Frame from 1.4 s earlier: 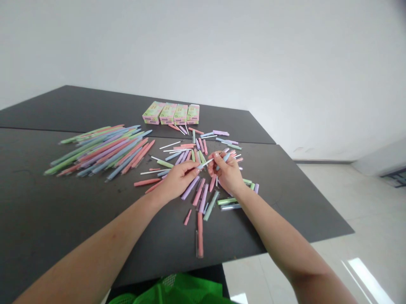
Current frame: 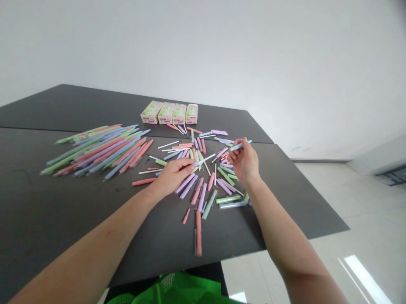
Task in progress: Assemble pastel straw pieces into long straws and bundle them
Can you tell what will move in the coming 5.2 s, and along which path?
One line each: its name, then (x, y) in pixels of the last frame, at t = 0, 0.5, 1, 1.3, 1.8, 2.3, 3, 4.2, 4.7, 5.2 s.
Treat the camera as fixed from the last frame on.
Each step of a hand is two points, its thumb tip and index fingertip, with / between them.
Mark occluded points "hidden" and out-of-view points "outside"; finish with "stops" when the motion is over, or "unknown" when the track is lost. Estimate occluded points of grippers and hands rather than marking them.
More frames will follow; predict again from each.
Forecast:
light blue pen barrel: (240, 145) (232, 149) (233, 149) (234, 148) (240, 149) (236, 149) (240, 148) (219, 154) (212, 160) (211, 162)
right hand: (243, 138)/(237, 147) (233, 143)/(228, 149) (233, 146)/(229, 148) (236, 145)/(233, 147) (240, 144)/(239, 150) (225, 151)/(223, 147) (242, 141)/(238, 148) (223, 149)/(217, 152) (213, 161)/(208, 158) (209, 164)/(205, 160)

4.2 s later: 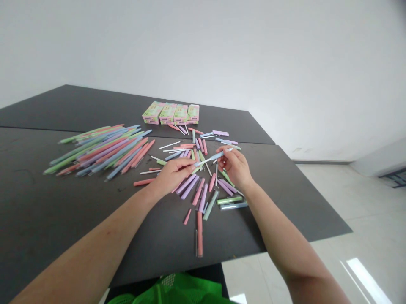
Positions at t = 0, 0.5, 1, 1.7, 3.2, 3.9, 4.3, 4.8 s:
white pen refill: (206, 161) hidden hidden hidden (204, 160) (207, 161) (226, 163) (218, 187)
light blue pen barrel: (220, 155) (213, 161) (212, 163) (211, 164) (234, 155) (225, 156) (227, 152) (212, 169)
light blue capped pen tip section: (197, 165) (197, 166) (197, 167) (196, 167) (196, 165) (198, 167) (188, 174) (189, 167)
left hand: (198, 168)/(200, 171) (196, 168)/(202, 165) (195, 169)/(202, 165) (194, 169)/(200, 166) (195, 167)/(201, 163) (197, 169)/(203, 164) (195, 162)/(197, 159) (190, 155)/(189, 152)
right hand: (224, 150)/(218, 153) (214, 162)/(209, 159) (210, 165)/(206, 161) (208, 164)/(204, 162) (234, 145)/(231, 152) (216, 153)/(212, 156) (234, 143)/(232, 153) (201, 170)/(200, 179)

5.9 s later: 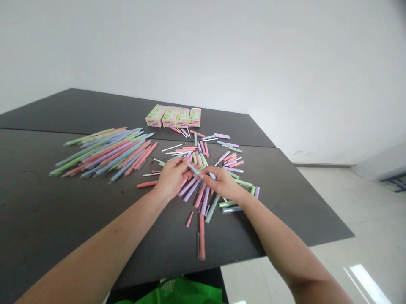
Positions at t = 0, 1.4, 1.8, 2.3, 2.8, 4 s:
white pen refill: (225, 198) (225, 197) (225, 196) hidden hidden (229, 187)
light blue pen barrel: (213, 176) (216, 170) (219, 168) (224, 166) (233, 170) (231, 160)
light blue capped pen tip section: (193, 169) (198, 169) (199, 166) (206, 167) (212, 166) (202, 163)
left hand: (193, 160)/(192, 162) (195, 163)/(195, 164) (194, 163)/(195, 162) (199, 169)/(203, 167) (200, 171)/(203, 171) (197, 166)/(200, 164)
right hand: (201, 176)/(201, 181) (204, 173)/(206, 177) (205, 169)/(207, 169) (213, 162)/(210, 163) (218, 163)/(214, 162) (219, 155)/(211, 158)

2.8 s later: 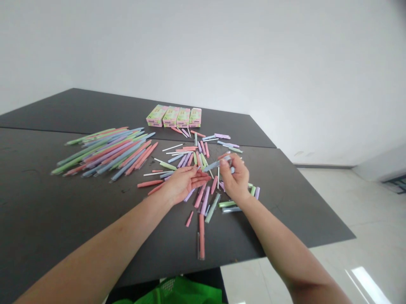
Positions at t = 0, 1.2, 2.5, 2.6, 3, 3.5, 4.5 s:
white pen refill: hidden (228, 187) (224, 175) (230, 174) (241, 150) (236, 155) (237, 157)
light blue pen barrel: (232, 170) (230, 160) hidden hidden (235, 164) (231, 163) (232, 167)
light blue capped pen tip section: (211, 166) (202, 163) stops
left hand: (200, 171)/(203, 171) (197, 166)/(200, 164) (196, 165)/(196, 164) stops

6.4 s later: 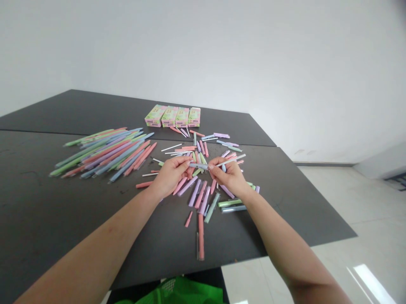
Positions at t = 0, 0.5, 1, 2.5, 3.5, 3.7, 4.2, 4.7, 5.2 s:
white pen refill: (230, 160) (228, 160) (238, 156) (235, 158) (239, 161) stops
right hand: (209, 166)/(209, 171) (208, 168)/(208, 170) (219, 159)/(212, 159) (213, 163)/(211, 161) (217, 164)/(211, 161) (220, 161)/(212, 162) (218, 162)/(217, 161) stops

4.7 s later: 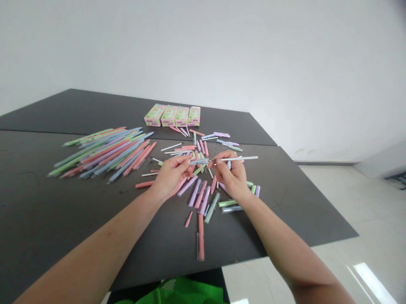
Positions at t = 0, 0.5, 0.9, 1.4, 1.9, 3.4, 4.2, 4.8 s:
white pen refill: (238, 159) (238, 160) (235, 158) (226, 158) (233, 158) (237, 157) (234, 156) (232, 157)
light blue pen barrel: (229, 165) (230, 165) (225, 165) (220, 166) (226, 164) (228, 166) (226, 166) (223, 166)
right hand: (218, 160)/(217, 160) (218, 160)/(216, 161) (214, 161)/(214, 164) (210, 165)/(210, 170) (213, 162)/(214, 165) stops

